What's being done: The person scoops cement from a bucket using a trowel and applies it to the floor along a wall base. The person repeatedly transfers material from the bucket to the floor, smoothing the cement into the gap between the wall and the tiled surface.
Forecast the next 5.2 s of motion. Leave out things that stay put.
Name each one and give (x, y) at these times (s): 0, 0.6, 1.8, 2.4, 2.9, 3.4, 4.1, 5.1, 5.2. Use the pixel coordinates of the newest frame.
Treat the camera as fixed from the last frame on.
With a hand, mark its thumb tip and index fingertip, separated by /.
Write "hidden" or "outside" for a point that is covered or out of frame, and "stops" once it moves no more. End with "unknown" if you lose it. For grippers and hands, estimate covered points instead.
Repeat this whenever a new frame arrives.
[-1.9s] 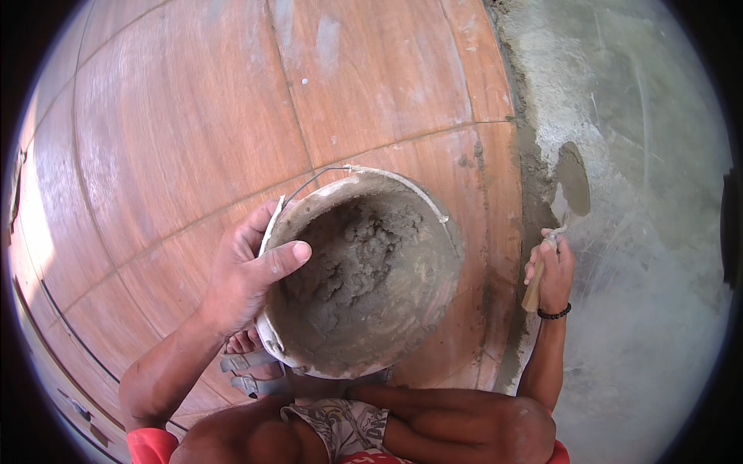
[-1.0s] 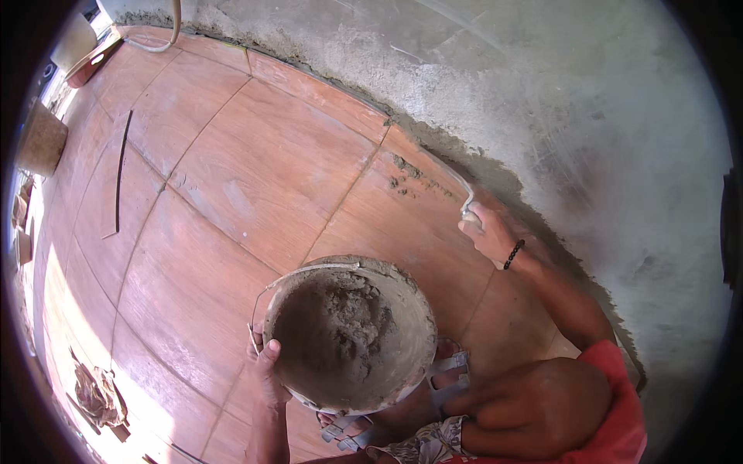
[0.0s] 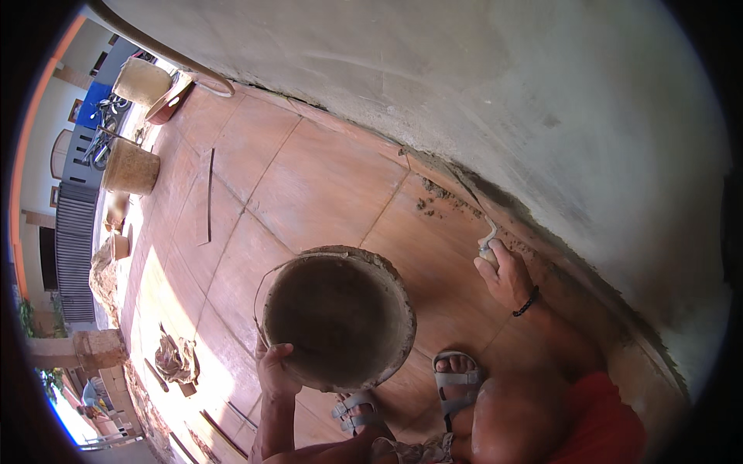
white cement bucket: (339, 319) (270, 259) (274, 257) (255, 248) (233, 239) (240, 241) (245, 245) stops
wooden-handled metal trowel: (478, 211) (505, 197) (453, 175) (473, 173) (434, 199) (297, 219) (306, 255) (295, 280) (292, 277)
left hand: (288, 348)/(278, 316) (231, 275)/(233, 247) (230, 265)/(237, 249) (227, 252)/(236, 234) (219, 234)/(238, 219) (232, 232)/(241, 220) stops
right hand: (478, 259)/(484, 247) (490, 249)/(499, 233) (449, 210)/(462, 197) (480, 216)/(492, 211) (432, 279)/(441, 245) (302, 236)/(294, 216) (317, 229)/(315, 220) (312, 266)/(305, 254) (310, 268)/(303, 254)

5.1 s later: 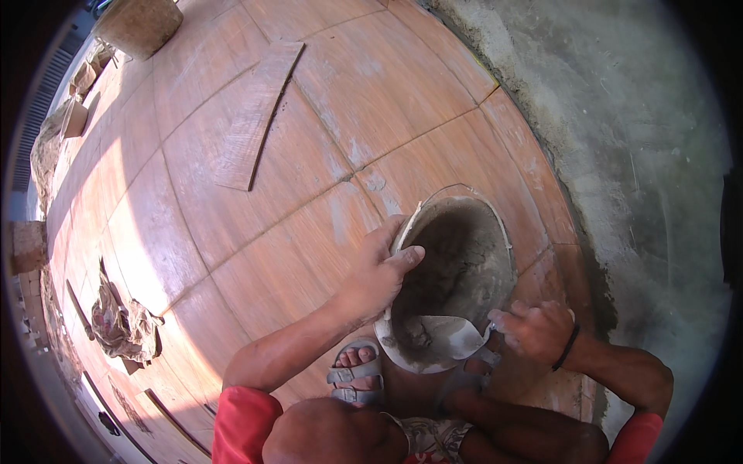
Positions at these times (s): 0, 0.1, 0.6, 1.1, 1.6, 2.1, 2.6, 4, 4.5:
white cement bucket: (448, 278) (438, 280) (421, 286) stops
wooden-handled metal trowel: (462, 338) (458, 333) (511, 303) (573, 273) (604, 273) (573, 257) (605, 259) (606, 250) (600, 235)
left hand: (424, 250)/(423, 225) (411, 246)/(410, 223) (362, 261)/(364, 233) (353, 262)/(354, 235) (352, 261)/(354, 238) (352, 261)/(351, 236) (355, 261)/(353, 234) (365, 261)/(362, 230) (363, 261)/(360, 230)
right hand: (509, 337)/(497, 317) (507, 339)/(496, 317) (515, 330)/(519, 318) (555, 304)/(557, 297) (592, 301)/(590, 293) (569, 291)/(568, 284) (592, 299)/(594, 290) (592, 283)/(595, 281) (599, 263)/(597, 267)

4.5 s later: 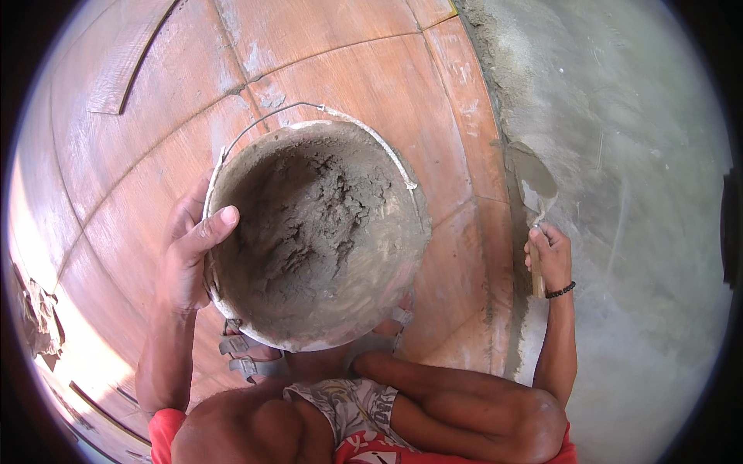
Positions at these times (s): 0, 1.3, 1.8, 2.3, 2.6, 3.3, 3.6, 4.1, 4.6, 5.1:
white cement bucket: (319, 235) (315, 236) (318, 233) (316, 235) (314, 233) (349, 218) (359, 227) (370, 230) (336, 211) (302, 214)
wooden-handled metal trowel: (537, 201) (547, 218) (536, 184) (514, 227) (550, 230) (450, 261) (434, 241) (378, 280) (380, 290) (486, 195)
left hand: (235, 208)/(240, 161) (237, 209)/(240, 159) (237, 207)/(239, 159) (234, 207)/(241, 159) (221, 210)/(221, 164) (279, 205)/(297, 131) (301, 210)/(321, 138) (327, 212)/(345, 144) (260, 182)/(264, 127) (205, 198)/(215, 150)
right hand: (532, 230)/(528, 233) (538, 255)/(535, 259) (531, 215)/(531, 226) (515, 258)/(518, 261) (539, 264)/(538, 265) (501, 286)/(504, 267) (494, 252)/(492, 230) (423, 282)/(421, 253) (424, 299)/(417, 278) (470, 236)/(474, 228)

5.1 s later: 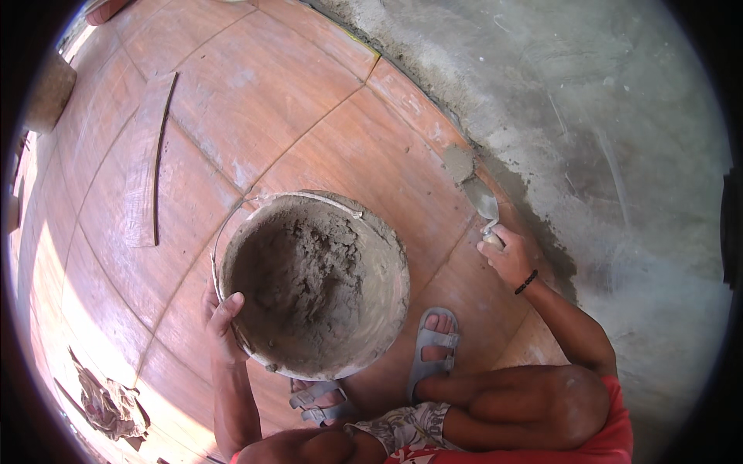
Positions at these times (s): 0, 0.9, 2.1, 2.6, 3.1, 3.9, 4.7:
white cement bucket: (315, 285) (315, 284) (312, 284) (312, 284) (309, 285) (304, 283) (297, 284)
wooden-handled metal trowel: (483, 203) (504, 187) (494, 166) (496, 170) (490, 148) (478, 125) (520, 164)
right hand: (482, 246)/(484, 237) (497, 222)/(499, 208) (491, 209)/(497, 200) (495, 219)/(503, 205) (481, 187)/(486, 177) (479, 159)/(480, 158) (526, 199)/(523, 193)

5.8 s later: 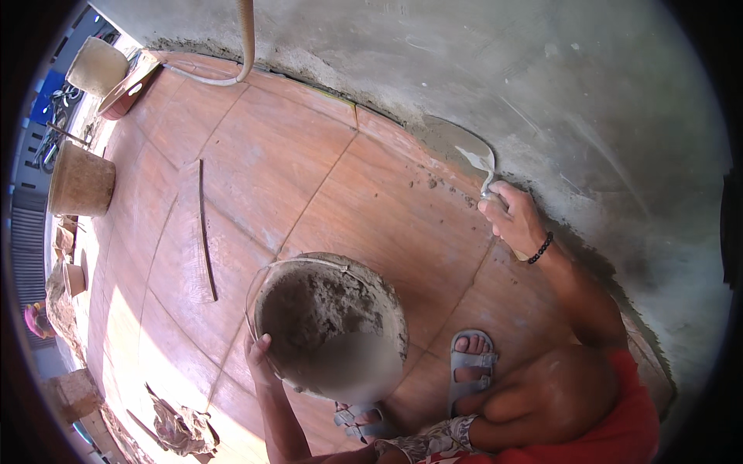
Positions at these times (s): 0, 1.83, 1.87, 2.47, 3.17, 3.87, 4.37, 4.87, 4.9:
white cement bucket: (330, 328) (329, 329) (332, 327) (338, 326) (271, 261) (254, 242) (222, 243) stops
wooden-handled metal trowel: (471, 160) (448, 190) (446, 185) (456, 167) (527, 221) (505, 228) (306, 211) (287, 230) (287, 232)
left hand: (264, 338)/(263, 313) (267, 337)/(277, 318) (267, 337)/(277, 317) (277, 341)/(282, 317) (211, 299)/(208, 258) (208, 258)/(208, 224) (206, 239)/(218, 213) (213, 225)/(221, 204) (213, 224)/(221, 204)
right hand: (480, 209)/(482, 198) (470, 231)/(470, 211) (468, 228)/(467, 208) (468, 215)/(464, 204) (544, 264)/(542, 247) (523, 293)/(514, 260) (329, 163)/(309, 156) (296, 205)/(287, 189) (298, 210)/(288, 194)

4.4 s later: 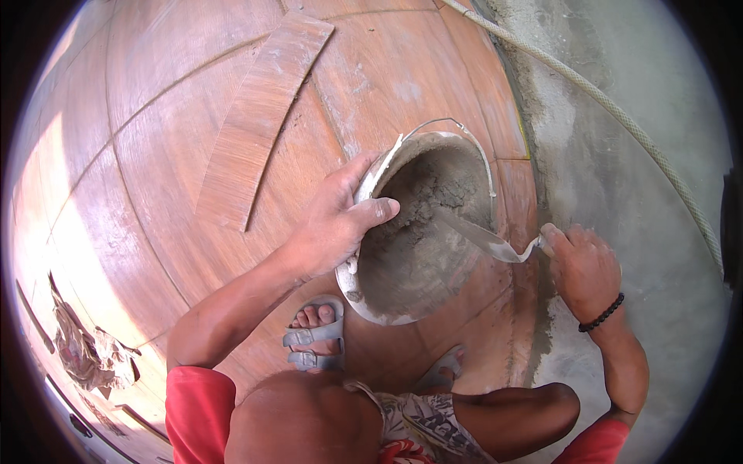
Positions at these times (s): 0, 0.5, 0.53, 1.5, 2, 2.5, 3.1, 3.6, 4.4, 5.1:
white cement bucket: (418, 227) (412, 220) (412, 220) (455, 234) (413, 226) (404, 226) stops
wooden-handled metal trowel: (493, 244) (459, 241) (459, 243) (435, 293) (499, 265) (524, 242) (557, 246) (526, 235) (544, 238) (567, 249)
left hand: (401, 208)/(400, 162) (401, 183)/(412, 156) (401, 182)/(412, 156) (448, 206)/(448, 172) (360, 202)/(350, 162) (345, 206)/(333, 166) stops
right hand: (563, 256)/(553, 232) (511, 248)/(501, 219) (509, 253)/(499, 224) (482, 305)/(472, 280) (493, 297)/(493, 281) (508, 274)/(508, 266) (542, 276)/(541, 266) (517, 276)/(519, 263) (525, 279)/(529, 274) (558, 277)/(557, 271)

